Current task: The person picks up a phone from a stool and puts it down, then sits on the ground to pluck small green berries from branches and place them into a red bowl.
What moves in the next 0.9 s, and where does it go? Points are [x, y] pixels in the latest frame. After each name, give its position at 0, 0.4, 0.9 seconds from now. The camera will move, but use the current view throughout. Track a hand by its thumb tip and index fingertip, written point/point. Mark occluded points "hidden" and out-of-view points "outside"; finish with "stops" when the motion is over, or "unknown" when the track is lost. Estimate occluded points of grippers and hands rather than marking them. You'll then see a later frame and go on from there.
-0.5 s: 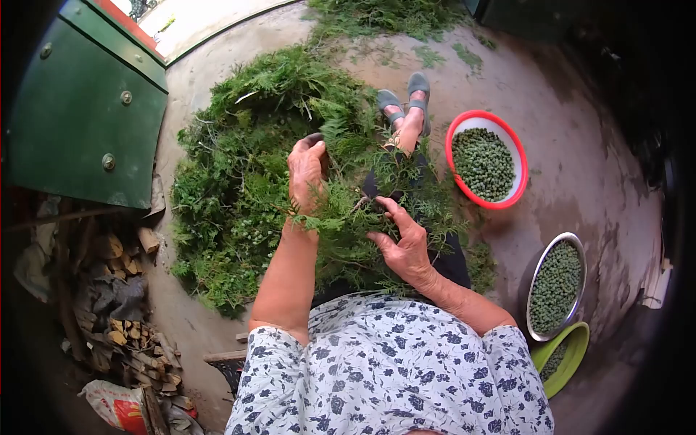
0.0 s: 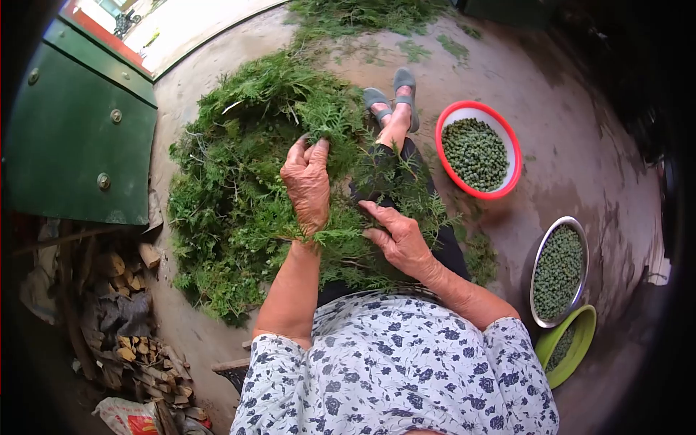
leafy green cypress branch: [350, 199] [366, 210] [391, 220]
left hand: [323, 142]/[305, 134] [358, 156]/[339, 138] [382, 168]/[359, 138]
right hand: [370, 231]/[368, 203] [371, 157]/[382, 142] [397, 159]/[389, 164]

